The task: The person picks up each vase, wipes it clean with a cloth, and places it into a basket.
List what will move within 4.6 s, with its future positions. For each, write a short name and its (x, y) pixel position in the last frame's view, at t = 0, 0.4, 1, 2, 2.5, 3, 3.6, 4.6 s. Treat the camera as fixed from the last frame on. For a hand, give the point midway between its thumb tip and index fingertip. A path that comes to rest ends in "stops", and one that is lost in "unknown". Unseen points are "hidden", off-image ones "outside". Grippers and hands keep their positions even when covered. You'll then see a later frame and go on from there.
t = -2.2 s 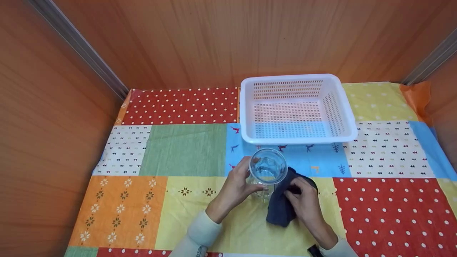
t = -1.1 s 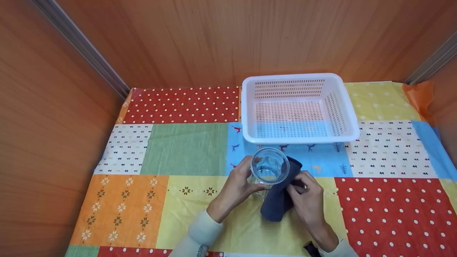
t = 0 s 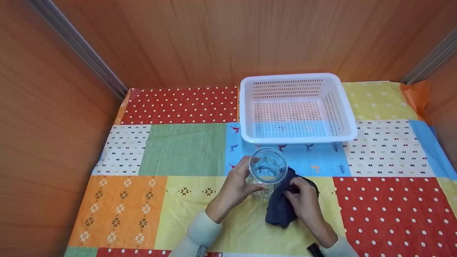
right hand: (283, 191) (282, 187) (282, 182) (283, 191) (282, 186) (282, 181) (283, 188) (283, 188)

